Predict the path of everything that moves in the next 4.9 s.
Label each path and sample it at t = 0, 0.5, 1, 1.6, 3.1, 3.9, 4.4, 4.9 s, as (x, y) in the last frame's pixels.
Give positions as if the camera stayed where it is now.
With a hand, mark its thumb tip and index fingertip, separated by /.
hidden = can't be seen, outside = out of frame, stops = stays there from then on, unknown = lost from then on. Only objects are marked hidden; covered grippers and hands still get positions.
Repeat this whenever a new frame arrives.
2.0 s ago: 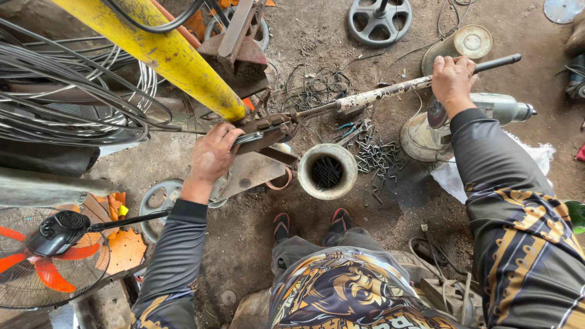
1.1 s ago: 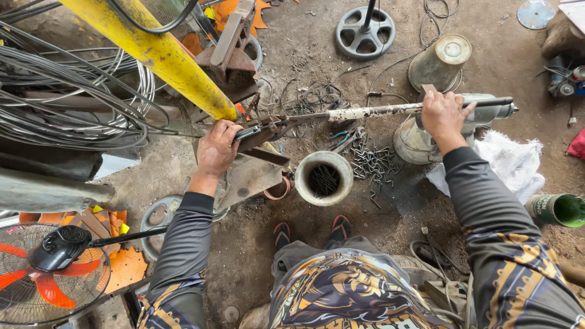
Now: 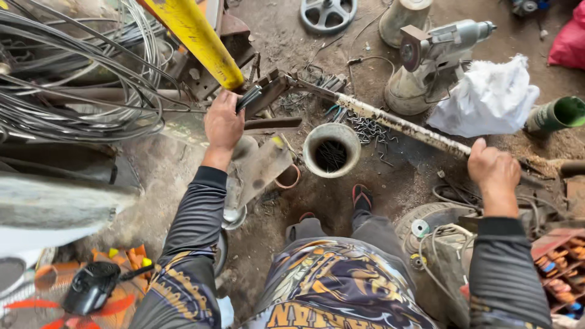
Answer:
long bender lever with chipped white paint: (402, 126) (361, 166) (356, 176) (333, 184) (409, 57) (387, 23) (342, 1) (317, 12)
bundle of short straight metal rods: (247, 98) (249, 91) (250, 87) (249, 88) (272, 76) (275, 72) stops
left hand: (243, 107)/(241, 98) (245, 100)/(237, 94) (244, 99)/(238, 94) (248, 95)/(237, 88) (277, 74)/(271, 73) (280, 70)/(275, 69) (286, 71)/(274, 65) (288, 75)/(273, 64)
right hand: (481, 141)/(485, 159) (419, 230)/(417, 243) (410, 261)/(406, 276) (378, 274)/(372, 281) (324, 67)/(325, 65) (338, 64)/(337, 40) (331, 11)/(330, 14) outside

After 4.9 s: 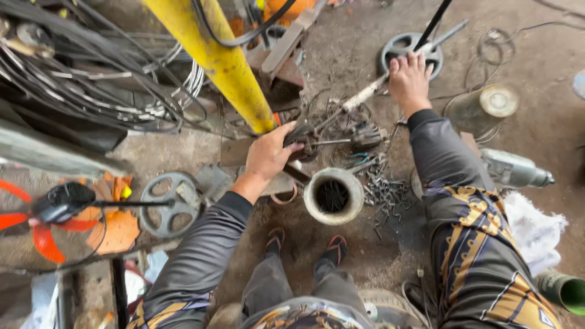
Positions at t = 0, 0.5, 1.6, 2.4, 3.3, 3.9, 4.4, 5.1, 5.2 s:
long bender lever with chipped white paint: (384, 80) (409, 91) (385, 240) (344, 261) (328, 270) (319, 268) (322, 262) (315, 264) (316, 260)
bundle of short straight metal rods: (294, 135) (295, 132) (286, 136) (273, 129) (247, 159) (283, 151) (283, 147) (280, 151) (283, 146)
left hand: (300, 144)/(294, 123) (300, 143)/(296, 131) (289, 146)/(283, 138) (274, 142)/(279, 130) (259, 172)/(257, 185) (293, 168)/(292, 173) (294, 164)/(293, 169) stops
right hand: (395, 61)/(398, 56) (435, 71)/(439, 80) (441, 322)/outside outside outside outside outside outside outside

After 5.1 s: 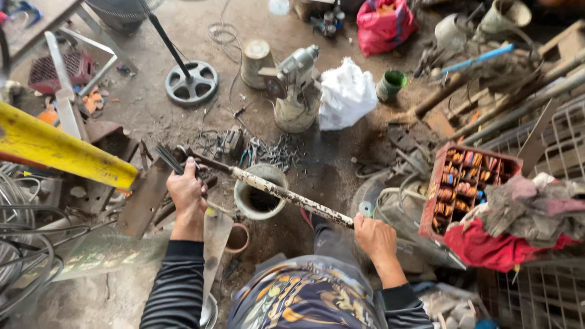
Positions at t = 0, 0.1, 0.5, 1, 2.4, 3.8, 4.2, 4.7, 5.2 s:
long bender lever with chipped white paint: (287, 195) (283, 192) (292, 191) (304, 168) (295, 199) (290, 232) (300, 210) (300, 187) (301, 179)
bundle of short straight metal rods: (170, 161) (167, 156) (178, 160) (178, 164) (168, 174) (197, 167) (205, 167) stops
metal hook rod: hidden hidden hidden hidden (190, 154) (202, 149) (205, 150) (203, 157) (201, 160)
left hand: (189, 159)/(193, 163) (187, 154)/(191, 159) (196, 157)/(201, 162) (196, 157)/(203, 159) (191, 169)/(197, 172) (207, 152)/(215, 153) (212, 154)/(221, 151) stops
right hand: (359, 214)/(363, 231) (359, 215)/(363, 233) (362, 208)/(366, 224) (364, 160)/(373, 171) (359, 229)/(366, 241) (334, 272)/(343, 279) (349, 239)/(361, 241) (356, 199)/(368, 200) (355, 182)/(370, 183)

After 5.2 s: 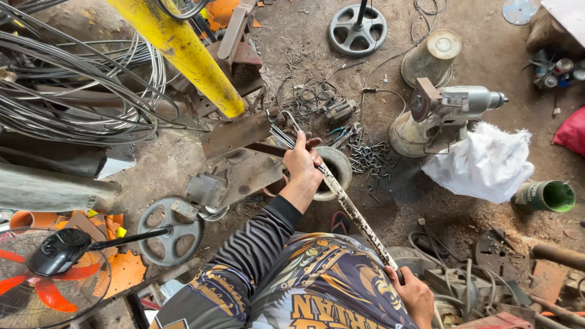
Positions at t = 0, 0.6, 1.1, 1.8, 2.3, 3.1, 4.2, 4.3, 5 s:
long bender lever with chipped white paint: (352, 210) (357, 202) (359, 204) (327, 220) (389, 185) (389, 121) (375, 83) (374, 83) (384, 97)
bundle of short straight metal rods: (284, 139) (282, 139) (282, 139) (261, 144) (214, 151) (352, 173) (234, 135) (236, 141) (237, 134)
metal hook rod: (292, 121) (288, 120) (288, 119) (279, 134) (251, 143) (373, 174) hidden hidden hidden
left hand: (299, 132)/(308, 136) (296, 130)/(304, 135) (297, 131)/(304, 136) (278, 151)/(283, 163) (231, 163)/(233, 177) (355, 181)/(344, 170) (233, 144)/(231, 129) (234, 147)/(236, 133) (240, 136)/(239, 128)
right hand: (389, 267)/(401, 279) (404, 264)/(414, 261) (403, 255)/(415, 261) (352, 299)/(361, 307) (433, 223)/(452, 229) (440, 126)/(449, 117) (417, 70)/(421, 60) (414, 69)/(418, 59) (427, 89)/(435, 80)

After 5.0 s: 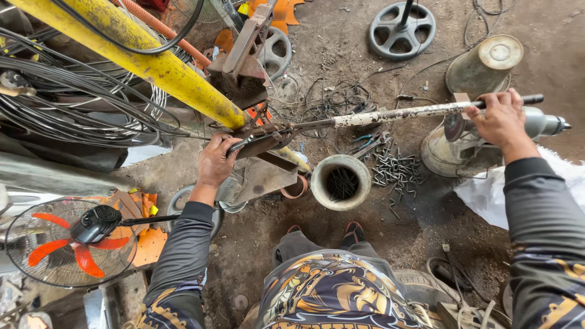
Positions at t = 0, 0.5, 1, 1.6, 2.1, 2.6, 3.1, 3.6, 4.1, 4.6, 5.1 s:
long bender lever with chipped white paint: (413, 111) (415, 116) (420, 126) (415, 124) (415, 129) (429, 155) (361, 224) (305, 252) (302, 244) (413, 199) (401, 146)
bundle of short straight metal rods: (238, 146) (241, 145) (240, 144) (241, 146) (244, 143) (245, 139) (247, 127) (257, 129) (254, 130) (238, 128) (258, 142)
metal hook rod: hidden hidden hidden hidden hidden hidden hidden hidden hidden (279, 96) (285, 129)
left hand: (241, 149)/(240, 140) (241, 147)/(241, 140) (241, 147)/(241, 139) (241, 147)/(242, 139) (243, 145)/(245, 135) (240, 145)/(242, 135) (242, 134)/(237, 125) (248, 137)/(244, 125) (249, 138)/(242, 127) (246, 135)/(248, 134) (272, 148)/(272, 147)
right hand: (466, 109)/(480, 98) (469, 116)/(485, 106) (483, 125)/(496, 119) (490, 106)/(502, 125) (497, 112)/(503, 130) (520, 165)/(525, 189) (405, 316)/(404, 322) outside (296, 328)/outside (421, 233)/(432, 237) (296, 138)/(298, 134)

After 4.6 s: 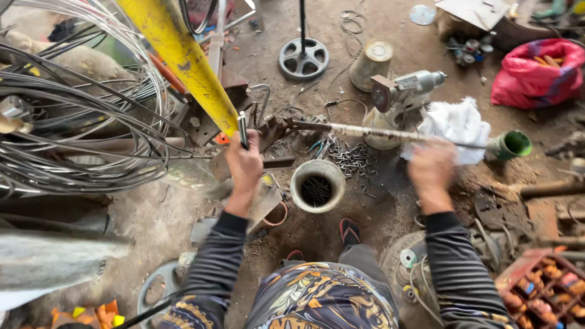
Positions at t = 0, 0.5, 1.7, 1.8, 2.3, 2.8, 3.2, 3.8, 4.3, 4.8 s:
long bender lever with chipped white paint: (393, 134) (375, 86) (343, 97) (359, 104) (381, 176) (367, 202) (360, 211) (353, 219) (348, 220) (353, 218)
bundle of short straight metal rods: (243, 133) (259, 146) (267, 122) (267, 122) (257, 122) (211, 137) (209, 137) (274, 141) (274, 134) (277, 138)
metal hook rod: (264, 99) (277, 125) hidden hidden (291, 136) (291, 136) (291, 136) hidden hidden hidden
left hand: (253, 135)/(253, 135) (274, 145)/(271, 148) (274, 128)/(264, 119) (272, 128)/(262, 119) (267, 132)/(260, 128) (226, 132)/(239, 144) (224, 130)/(234, 141) (286, 146)/(284, 158) (289, 142)/(291, 150) (291, 145)/(292, 153)
right hand: (415, 149)/(422, 149) (297, 118)/(296, 116) (375, 67)/(374, 65) (394, 76)/(401, 80) (456, 191)/(461, 209) (433, 254)/(432, 273) (425, 267)/(423, 283) (412, 277)/(406, 293) (410, 281)/(406, 300) (410, 277)/(411, 289)

